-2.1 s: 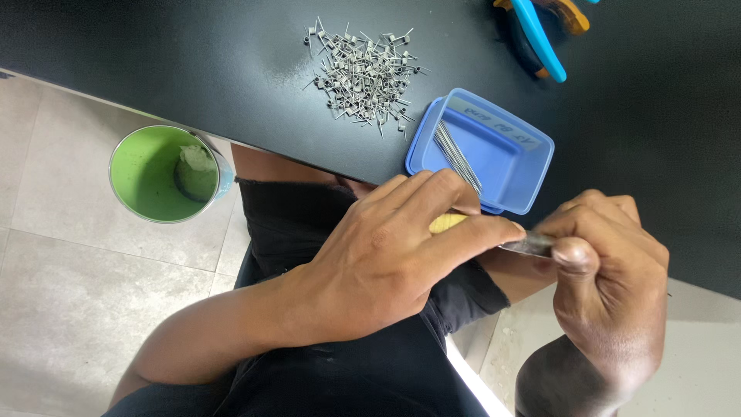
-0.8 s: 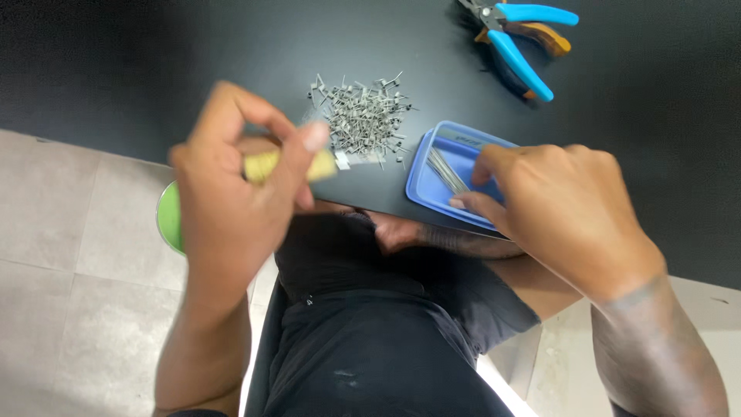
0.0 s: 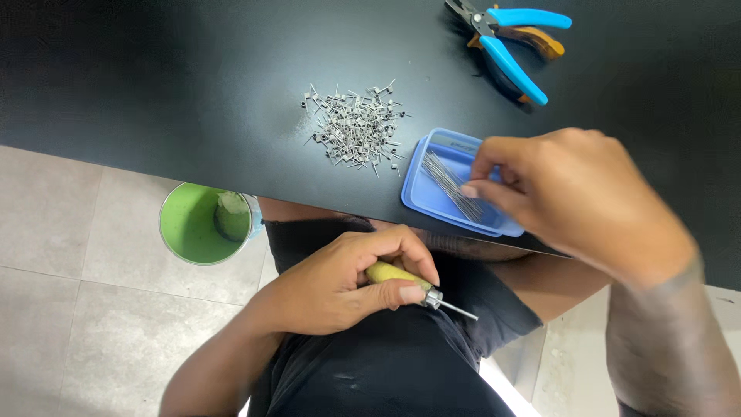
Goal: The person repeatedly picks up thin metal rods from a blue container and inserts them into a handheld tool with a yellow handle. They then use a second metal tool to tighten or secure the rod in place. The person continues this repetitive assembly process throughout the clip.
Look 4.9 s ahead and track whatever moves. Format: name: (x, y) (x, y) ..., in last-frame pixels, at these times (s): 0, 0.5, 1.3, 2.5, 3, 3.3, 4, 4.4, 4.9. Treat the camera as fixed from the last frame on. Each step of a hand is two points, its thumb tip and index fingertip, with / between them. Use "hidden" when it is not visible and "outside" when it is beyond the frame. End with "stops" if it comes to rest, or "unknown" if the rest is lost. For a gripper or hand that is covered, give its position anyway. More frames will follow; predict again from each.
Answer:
yellow-handled mandrel tool: (408, 283) (404, 297) (408, 314) (404, 311) (408, 329) (396, 271) (409, 275) (414, 279) (418, 277)
cylindrical metal winding tool: hidden (566, 243) hidden hidden hidden (545, 259) (497, 286) (516, 282) (496, 279)
thin metal rod: hidden (482, 297) (490, 286) (475, 310) (485, 300) (436, 224) (437, 229) (443, 229) (435, 239)
left hand: (424, 293)/(431, 284) (432, 309)/(445, 307) (438, 337)/(465, 334) (436, 332)/(440, 323) (438, 353)/(464, 354) (418, 281)/(442, 279) (427, 291)/(447, 273) (430, 295)/(451, 277) (433, 290)/(453, 266)
right hand: (473, 190)/(489, 189) (509, 287)/(523, 297) (475, 301)/(491, 312) (474, 311)/(486, 320) (472, 322)/(483, 330) (526, 265)/(548, 238) (494, 302)/(530, 286) (520, 293)/(553, 284) (490, 294)/(515, 281)

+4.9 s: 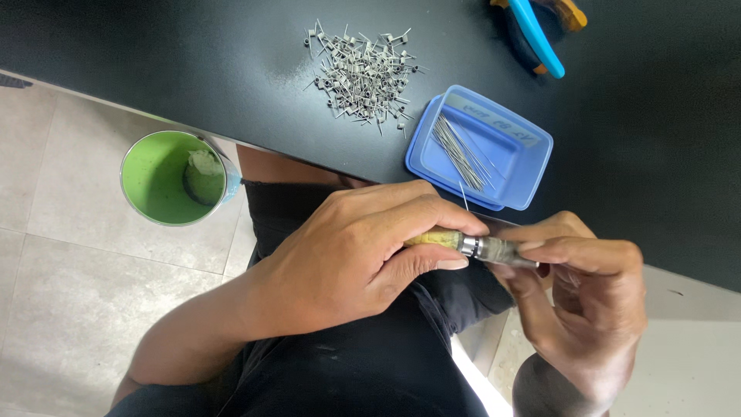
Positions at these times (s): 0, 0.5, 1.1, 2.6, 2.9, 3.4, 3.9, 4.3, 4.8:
yellow-handled mandrel tool: (441, 240) (473, 238) (473, 241) (465, 224) (424, 194) (319, 127) (412, 243) (428, 253) (419, 276)
cylindrical metal winding tool: (508, 251) (519, 245) (529, 249) (527, 242) (532, 238) (554, 208) (576, 178) (594, 154) (552, 223)
thin metal rod: (464, 199) (522, 229) (512, 230) (507, 238) (471, 212) hidden hidden hidden hidden
thin metal rod: hidden hidden hidden hidden hidden hidden (496, 159) (510, 153) (487, 303)
left hand: (461, 254)/(479, 231) (480, 228)/(479, 231) (481, 233)/(483, 234) (481, 243)/(477, 221) (466, 182)/(417, 176) (337, 86)/(296, 96) (435, 256)/(434, 249) (444, 276)/(459, 262) (464, 294)/(476, 297)
right hand: (498, 267)/(533, 254) (524, 262)/(512, 252) (524, 268)/(541, 241) (529, 253)/(519, 257) (514, 261)/(534, 228) (473, 168)/(517, 154) (498, 169)/(515, 171) (517, 175)/(526, 177) (516, 290)/(502, 289)

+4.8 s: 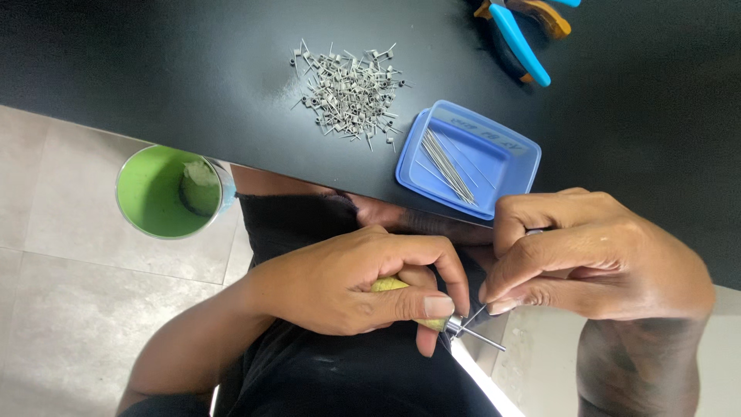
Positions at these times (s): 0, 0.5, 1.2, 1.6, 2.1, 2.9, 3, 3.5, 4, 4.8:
yellow-handled mandrel tool: (405, 292) (412, 306) (402, 249) (414, 256) (437, 263) (458, 252) (469, 257) (431, 243) (430, 238) (387, 199)
cylindrical metal winding tool: (535, 234) (530, 243) (551, 262) (526, 260) (507, 260) (515, 252) (518, 257) (511, 261) (512, 256) (517, 241)
thin metal rod: (475, 315) (479, 319) (462, 194) (452, 204) (472, 259) (483, 265) (487, 254) (474, 269) (484, 258) (439, 221)
left hand: (448, 309)/(463, 310) (447, 342)/(469, 337) (433, 261)/(454, 255) (436, 269)/(456, 254) (453, 279)/(465, 251) (462, 243)/(477, 245) (464, 244)/(489, 242) (460, 243)/(491, 246) (452, 241)/(487, 244) (430, 192)/(387, 183)
right hand: (502, 301)/(489, 301) (505, 316)/(488, 311) (535, 269)/(541, 245) (527, 275)/(572, 256) (518, 279)/(528, 257) (518, 254)/(551, 255) (530, 272)/(526, 257) (540, 266)/(529, 274) (548, 256)/(527, 272) (516, 272)/(545, 243)

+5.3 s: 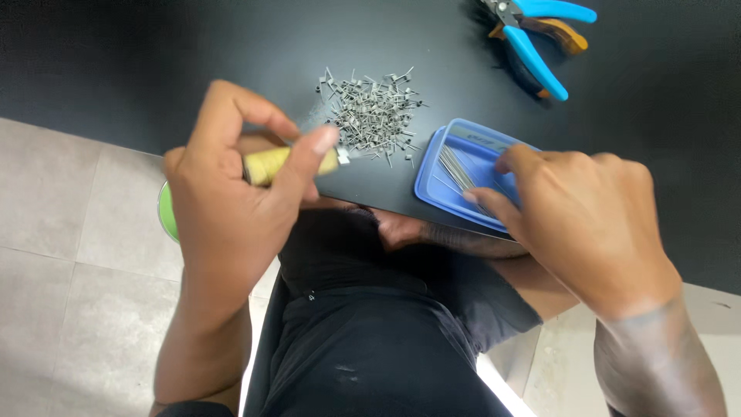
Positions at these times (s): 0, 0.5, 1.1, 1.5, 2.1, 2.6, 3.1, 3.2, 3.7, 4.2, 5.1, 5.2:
yellow-handled mandrel tool: (299, 162) (409, 270) (420, 298) (427, 304) (430, 297) (422, 303) (428, 316) (428, 318) (428, 325) (419, 260) (443, 273) (455, 275)
cylindrical metal winding tool: (544, 214) (552, 173) hidden hidden (554, 254) hidden hidden hidden hidden (539, 279) (524, 277) (529, 277)
thin metal rod: hidden hidden (494, 299) (491, 303) (493, 293) (497, 305) (511, 288) (513, 289) (504, 307) (459, 207) (472, 250) (471, 301)
left hand: (333, 126)/(284, 138) (430, 287)/(434, 273) (457, 317)/(462, 314) (457, 327)/(462, 319) (455, 323)/(459, 291) (459, 323)/(462, 311) (459, 343)/(483, 344) (460, 346)/(485, 347) (459, 354)/(483, 357) (437, 269)/(459, 262) (460, 289)/(482, 266) (474, 290)/(484, 268)
right hand: (482, 195)/(527, 186) (497, 197)/(514, 200) (503, 297)/(513, 302) (497, 300)/(507, 307) (506, 281)/(515, 283) (501, 302)/(511, 314) (491, 309)/(505, 319) (490, 314)/(504, 323) (490, 321)/(503, 330) (526, 298)/(540, 251) (530, 289)/(564, 271) (534, 297)/(562, 270)

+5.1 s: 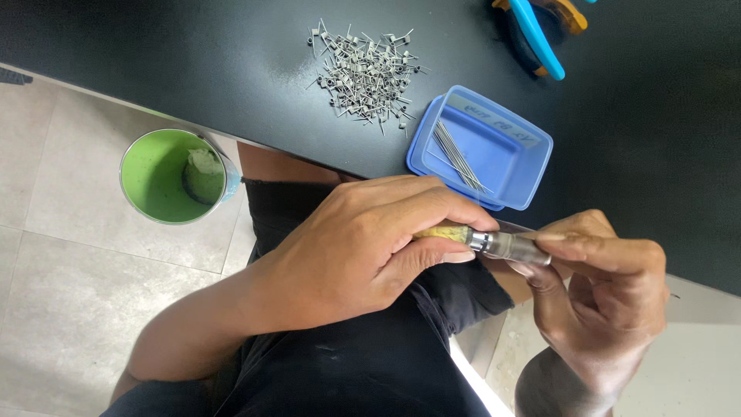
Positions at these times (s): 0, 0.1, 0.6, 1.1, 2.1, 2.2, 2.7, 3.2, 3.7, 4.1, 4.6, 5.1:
yellow-handled mandrel tool: (447, 233) (459, 235) (478, 223) (458, 216) (457, 214) (453, 209) (454, 202) (289, 88) (407, 236) (435, 243) (428, 262) (430, 261)
cylindrical metal winding tool: (518, 248) (524, 248) (532, 238) (534, 242) (534, 240) (532, 236) (523, 235) (545, 219) (571, 200) (594, 183) (571, 198) (551, 211)
thin metal rod: (479, 208) (468, 267) (502, 222) (510, 239) (507, 240) (499, 239) (509, 224) hidden hidden hidden hidden hidden
thin metal rod: hidden hidden hidden hidden hidden hidden hidden hidden hidden (502, 214) (496, 270) (515, 233)
left hand: (467, 247)/(486, 227) (480, 249)/(488, 230) (480, 221)/(501, 208) (497, 221)/(524, 222) (480, 215)/(514, 220) (477, 214)/(511, 211) (493, 230)/(461, 183) (339, 54)/(283, 55) (429, 246)/(429, 229) (462, 264)/(473, 259) (471, 282)/(469, 278) (468, 282)/(493, 279)
right hand: (523, 261)/(560, 242) (529, 267)/(558, 240) (529, 257)/(552, 228) (566, 249)/(550, 251) (572, 242)/(541, 257) (531, 270)/(553, 191) (534, 239)/(514, 251) (512, 170)/(508, 168) (484, 169)/(504, 168) (531, 224)/(537, 232) (489, 282)/(489, 286) (506, 271)/(482, 229)

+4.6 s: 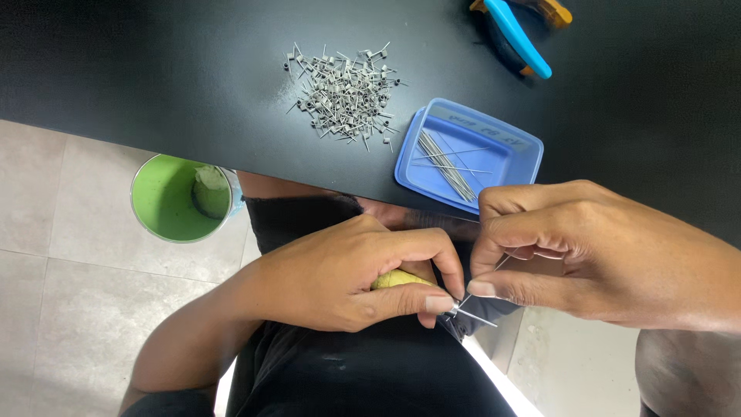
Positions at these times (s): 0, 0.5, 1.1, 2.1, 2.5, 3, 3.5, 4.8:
yellow-handled mandrel tool: (409, 283) (408, 283) (410, 280) (401, 265) (401, 245) (405, 243) (432, 250) (460, 248)
cylindrical metal winding tool: (552, 207) (533, 221) (564, 239) (560, 197) (520, 246) (490, 247) (506, 246) (513, 248)
thin metal rod: (484, 281) (496, 248) (490, 257) (452, 229) (439, 188) (441, 244) (456, 296) (482, 246)
left hand: (450, 302)/(453, 295) (445, 304)/(474, 298) (442, 302)/(445, 270) (426, 277)/(456, 273) (420, 258)/(440, 248) (420, 257)/(445, 234) (446, 254)/(455, 238) (457, 233)/(486, 230)
right hand: (477, 295)/(479, 298) (492, 284)/(465, 243) (515, 286)/(527, 292) (525, 232)/(551, 177) (513, 268)/(556, 236) (499, 258)/(526, 248) (509, 263)/(528, 242) (531, 263)/(529, 253)

